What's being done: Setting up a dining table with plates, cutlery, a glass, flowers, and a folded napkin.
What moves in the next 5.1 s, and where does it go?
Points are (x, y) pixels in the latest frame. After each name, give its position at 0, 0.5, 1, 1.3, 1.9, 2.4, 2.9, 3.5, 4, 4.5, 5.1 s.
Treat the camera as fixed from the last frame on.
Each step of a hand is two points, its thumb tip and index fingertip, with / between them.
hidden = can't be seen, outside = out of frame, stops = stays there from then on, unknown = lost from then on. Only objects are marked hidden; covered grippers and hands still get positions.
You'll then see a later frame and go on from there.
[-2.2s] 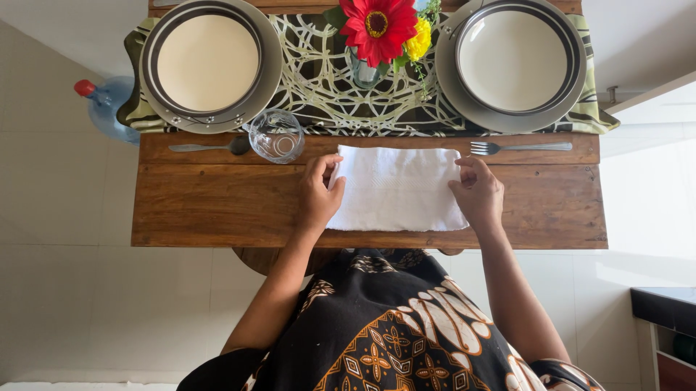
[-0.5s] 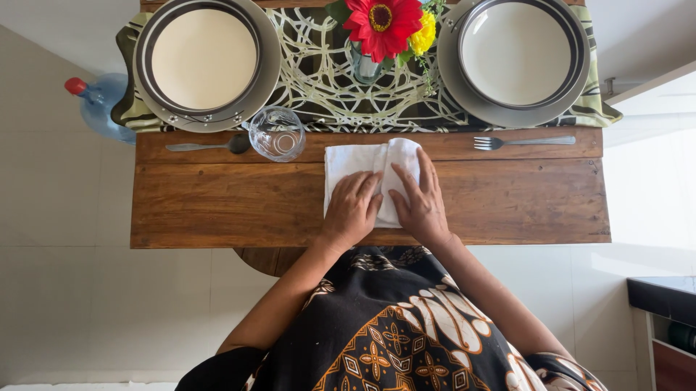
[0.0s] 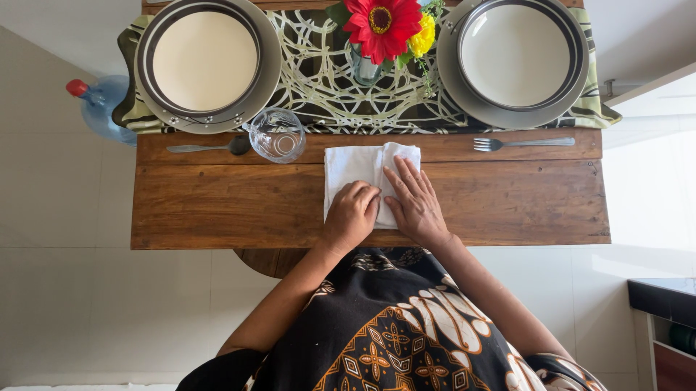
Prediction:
white cloth napkin: (372, 182) (370, 185) (372, 183) (371, 186) (374, 191) (367, 188) (360, 190) stops
left hand: (378, 198)/(378, 192) (376, 196)/(377, 176) (383, 198)/(375, 186) (381, 202)/(377, 170) (384, 204)/(373, 170) (353, 185)/(352, 172) (359, 169)/(363, 156) (360, 183)/(349, 152) (363, 188)/(351, 157) (364, 204)/(350, 169) (360, 218)/(348, 183)
right hand: (387, 198)/(388, 167) (400, 161)/(397, 137) (383, 161)/(388, 144) (384, 163)/(383, 144) (401, 179)/(419, 148) (368, 176)/(385, 134) (368, 179)/(377, 143) (366, 190)/(367, 163) (362, 194)/(367, 162) (364, 182)/(373, 150) (359, 168)/(370, 124)

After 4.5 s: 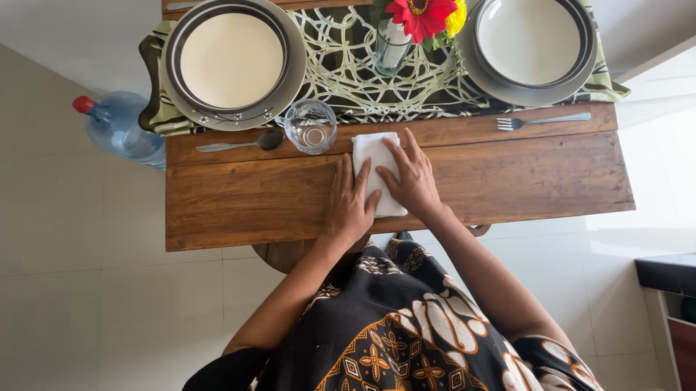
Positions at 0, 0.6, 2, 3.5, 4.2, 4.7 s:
white cloth napkin: (378, 175) (378, 175) (418, 103) (387, 85) (386, 70) (386, 70)
left hand: (381, 191)/(366, 158) (378, 204)/(366, 169) (377, 108)/(359, 91) (374, 95)/(352, 71) (413, 122)/(407, 97) (476, 83)/(472, 55)
right hand: (379, 170)/(386, 138) (374, 156)/(383, 113) (445, 100)/(443, 79) (395, 96)/(400, 61) (451, 86)/(456, 62) (555, 51)/(576, 26)

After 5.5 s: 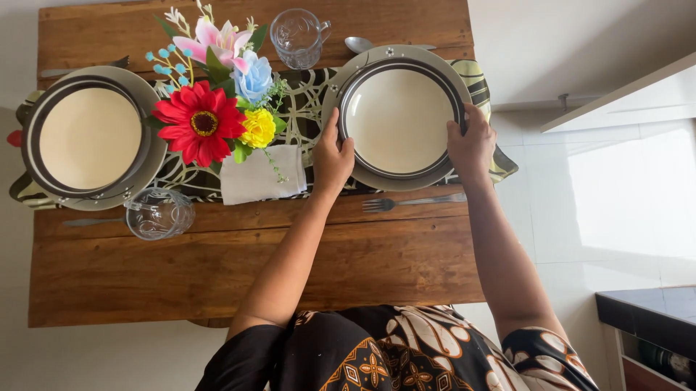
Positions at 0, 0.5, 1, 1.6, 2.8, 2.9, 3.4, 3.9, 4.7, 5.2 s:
cream bowl with dark striped rim: (401, 119) (382, 133) (382, 133) (382, 133) (382, 133) (382, 133) (382, 133) (382, 133) (386, 118) (402, 124)
clear glass cup with handle: (297, 38) (297, 38) (297, 38) (297, 38) (281, 57) (281, 57) (290, 57) (302, 51) stops
left hand: (347, 138)/(333, 108) (343, 105)/(333, 82) (351, 59)/(345, 49) (352, 48)/(351, 66) (287, 75)/(259, 64) (288, 75)/(260, 64) (295, 74)/(268, 61) (323, 94)/(295, 68) (334, 131)/(323, 97) (339, 153)/(335, 131)
right hand: (452, 125)/(462, 108) (442, 71)/(446, 60) (419, 59)/(421, 45) (415, 64)/(413, 58) (300, 47)/(308, 41) (299, 47)/(307, 47) (307, 47)/(319, 50) (350, 43)/(355, 32) (436, 99)/(428, 76) (446, 126)/(448, 105)

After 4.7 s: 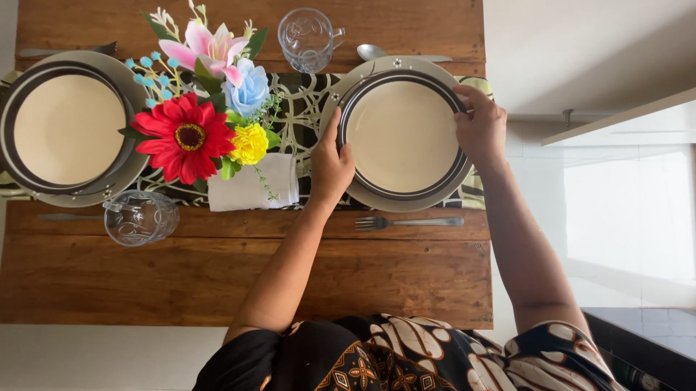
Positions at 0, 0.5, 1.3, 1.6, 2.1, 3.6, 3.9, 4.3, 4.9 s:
clear glass cup with handle: (141, 217) (141, 217) (141, 217) (141, 217) (141, 217) (169, 222) (168, 225) (168, 229) (130, 217)
metal fork: (409, 223) (409, 223) (429, 241) (425, 253) (404, 235) stops
left hand: (345, 144)/(336, 107) (349, 173)/(347, 150) (390, 245)/(389, 234) (381, 256)/(377, 239) (274, 258)/(263, 246) (180, 251)/(152, 233) (185, 253)/(160, 235) (181, 259)/(147, 234) (162, 260)/(113, 236)
right hand: (460, 116)/(454, 89) (470, 149)/(476, 127) (447, 243)/(445, 236) (443, 250)/(443, 246) (349, 271)/(347, 267) (234, 208)/(203, 194) (191, 204)/(179, 191) (184, 222)/(184, 201) (188, 241)/(184, 208)

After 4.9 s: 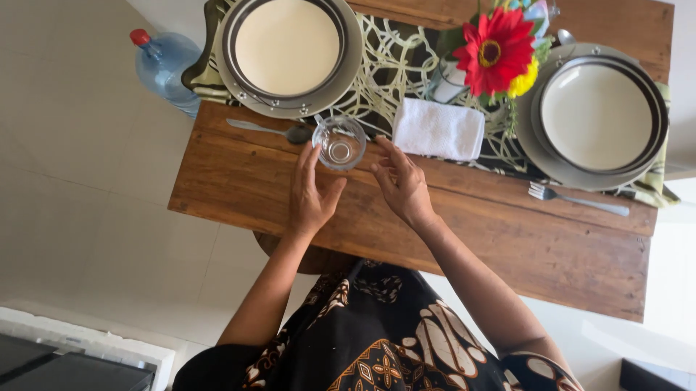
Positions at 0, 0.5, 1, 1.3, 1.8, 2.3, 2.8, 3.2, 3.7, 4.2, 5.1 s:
metal spoon: (272, 130) (272, 130) (272, 130) (272, 130) (272, 130) (272, 130) (268, 127) (261, 128) (241, 118) (240, 98) (240, 98)
left hand: (344, 179)/(316, 144) (347, 170)/(320, 132) (320, 181)/(305, 146) (264, 169)/(266, 151) (247, 138)/(249, 121) (246, 128)/(256, 122) (243, 134)/(252, 129) (234, 134)/(244, 130) (210, 128)/(217, 122) (215, 88)/(220, 83) (212, 79)/(222, 78)
right hand: (374, 167)/(380, 137) (369, 197)/(380, 167) (349, 190)/(362, 162) (300, 171)/(313, 148) (269, 157)/(283, 141) (287, 147)/(304, 138) (296, 138)/(301, 138) (295, 135)/(295, 142) (295, 142)/(300, 148) (292, 140)/(296, 144) (302, 128)/(305, 134)

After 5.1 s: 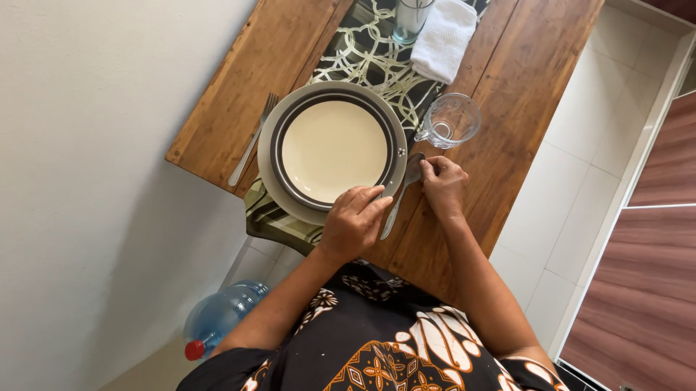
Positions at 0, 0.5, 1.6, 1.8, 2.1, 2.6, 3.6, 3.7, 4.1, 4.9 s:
metal fork: (253, 139) (253, 139) (261, 124) (261, 126) (262, 128) (261, 143) stops
left hand: (378, 211)/(387, 196) (306, 151)/(306, 142) (249, 140)/(249, 130) (245, 140)/(249, 131) (245, 142)/(250, 133) (256, 187)/(251, 175) (257, 237)/(258, 209) (257, 244)/(258, 209) (247, 235)/(245, 219) (233, 221)/(223, 211)
right hand: (423, 159)/(424, 162) (404, 131)/(408, 125) (267, 88)/(269, 76) (277, 88)/(271, 82) (281, 89)/(270, 88) (272, 98)/(263, 90) (282, 154)/(276, 144) (284, 160)/(277, 149) (274, 191)/(263, 183) (273, 229)/(261, 219)

